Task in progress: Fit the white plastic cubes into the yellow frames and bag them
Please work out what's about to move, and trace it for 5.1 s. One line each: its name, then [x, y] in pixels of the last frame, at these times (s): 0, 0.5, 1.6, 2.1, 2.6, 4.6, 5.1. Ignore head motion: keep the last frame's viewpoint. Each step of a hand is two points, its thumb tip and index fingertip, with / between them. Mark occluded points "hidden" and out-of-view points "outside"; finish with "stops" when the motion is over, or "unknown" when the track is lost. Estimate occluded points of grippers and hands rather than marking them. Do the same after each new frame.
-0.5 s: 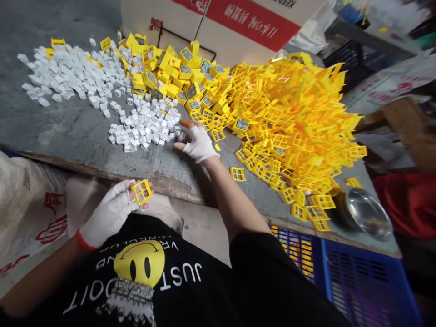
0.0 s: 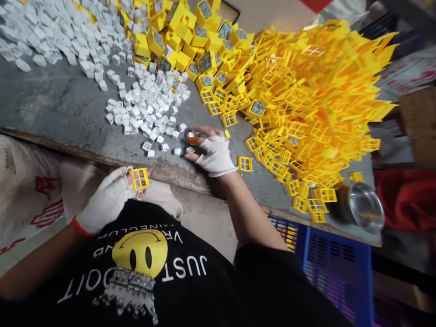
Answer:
yellow window frame: [140, 178] [139, 180] [133, 183] [138, 199] [128, 185] [124, 158] [123, 168]
white plastic cube: hidden [165, 150] [133, 177] [132, 179] [130, 180] [125, 152] [124, 162]
white plastic cube: hidden hidden [149, 172] [139, 192] [123, 181] [119, 155] [118, 165]
left hand: [136, 175]/[132, 172] [135, 173]/[134, 171] [125, 182]/[130, 173] [131, 194]/[138, 187] [120, 179]/[130, 173] [118, 151]/[119, 151] [116, 163]/[119, 158]
right hand: [180, 156]/[182, 143] [166, 150]/[167, 150] [147, 171]/[151, 170] [134, 192]/[141, 191] [142, 157]/[143, 156] [167, 68]/[168, 62] [155, 74]/[156, 62]

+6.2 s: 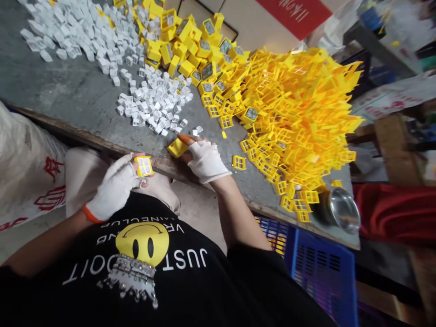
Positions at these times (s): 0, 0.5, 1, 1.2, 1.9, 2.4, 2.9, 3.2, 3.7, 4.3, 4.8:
yellow plastic housing: [178, 147] [156, 166] [147, 168] [147, 166] hidden hidden hidden hidden hidden hidden hidden
yellow window frame: hidden hidden hidden hidden hidden hidden [167, 163] [158, 160] [166, 162] stops
white plastic cube: hidden hidden hidden hidden hidden hidden [206, 137] [199, 141] [182, 159] [174, 158] [166, 159]
white plastic cube: hidden hidden hidden hidden hidden hidden hidden hidden [199, 131] [199, 131] [183, 155]
left hand: [141, 160]/[143, 155] [142, 161]/[146, 159] [150, 175]/[148, 157] [147, 175]/[147, 157] unknown
right hand: [181, 155]/[176, 138] [155, 178]/[149, 155] [147, 178]/[142, 162] [148, 178]/[146, 157] unknown

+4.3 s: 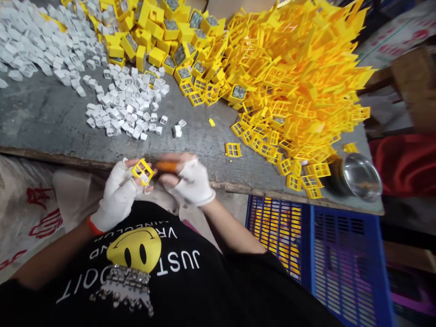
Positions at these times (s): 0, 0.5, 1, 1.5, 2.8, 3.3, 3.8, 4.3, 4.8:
yellow window frame: [142, 172] [144, 171] [145, 179] [135, 172] [138, 202] [126, 178] [122, 174] [128, 179] [130, 185]
white plastic cube: [177, 132] [163, 163] [150, 181] [139, 176] hidden hidden hidden hidden hidden
left hand: [141, 176]/[136, 162] [138, 167]/[143, 163] [143, 182]/[142, 169] [131, 169]/[132, 166] [137, 188]/[144, 193] [122, 172]/[128, 170] [119, 166]/[124, 166] [122, 174]/[126, 170] [125, 179]/[131, 176]
right hand: [157, 171]/[156, 163] [163, 168]/[165, 161] [150, 187]/[154, 184] [163, 137]/[163, 130] [144, 196]/[138, 194] [145, 129]/[137, 131] unknown

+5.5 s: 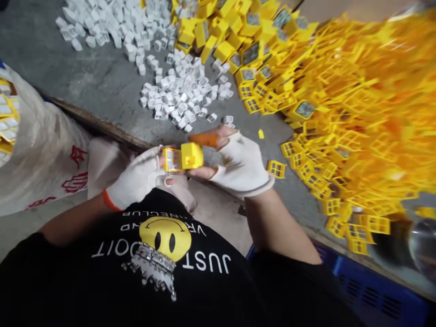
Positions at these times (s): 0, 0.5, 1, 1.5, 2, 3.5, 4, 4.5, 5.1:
yellow window frame: [173, 160] [163, 165] [165, 171] [162, 171] [158, 166] hidden hidden hidden hidden
yellow plastic housing: [192, 155] [175, 165] [176, 172] [174, 171] [167, 167] hidden hidden hidden hidden
left hand: [166, 157]/[169, 150] [164, 162]/[167, 154] [167, 169]/[175, 161] [165, 168]/[173, 155] [164, 178]/[166, 157] unknown
right hand: [195, 172]/[192, 137] [170, 181]/[168, 151] [174, 188]/[169, 157] [170, 188]/[168, 157] [161, 181]/[161, 160] [82, 239]/[59, 252] [257, 133]/[252, 128] [250, 108]/[249, 107] [189, 167]/[187, 163]

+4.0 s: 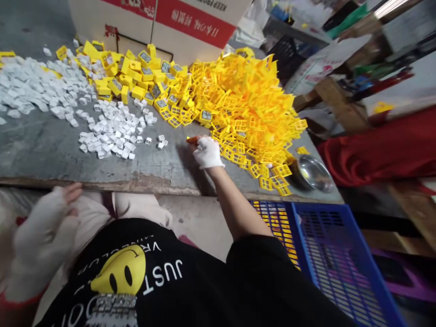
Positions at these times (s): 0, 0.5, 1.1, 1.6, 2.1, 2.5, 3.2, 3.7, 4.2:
yellow window frame: hidden hidden [133, 197] [135, 188] [128, 191] [129, 190] [132, 192] [129, 195] [130, 191]
white plastic cube: hidden hidden [159, 148] [164, 155] [125, 195] [124, 195] [124, 198] hidden hidden
white plastic cube: hidden hidden hidden hidden [161, 150] [158, 158] [154, 169] [130, 190] hidden
left hand: [89, 209]/[90, 191] [125, 196]/[126, 192] [128, 189]/[134, 184] [128, 184]/[132, 177] [124, 186]/[125, 182] [122, 185]/[126, 181] [124, 187]/[132, 183] [131, 190]/[135, 186] [123, 184]/[131, 183]
right hand: [188, 146]/[184, 143] [176, 130]/[176, 130] [146, 193]/[144, 190] [163, 159]/[166, 157] [151, 178]/[146, 175] [160, 157]/[157, 155] [150, 173]/[154, 170] [127, 195]/[133, 191] [152, 146]/[153, 142]

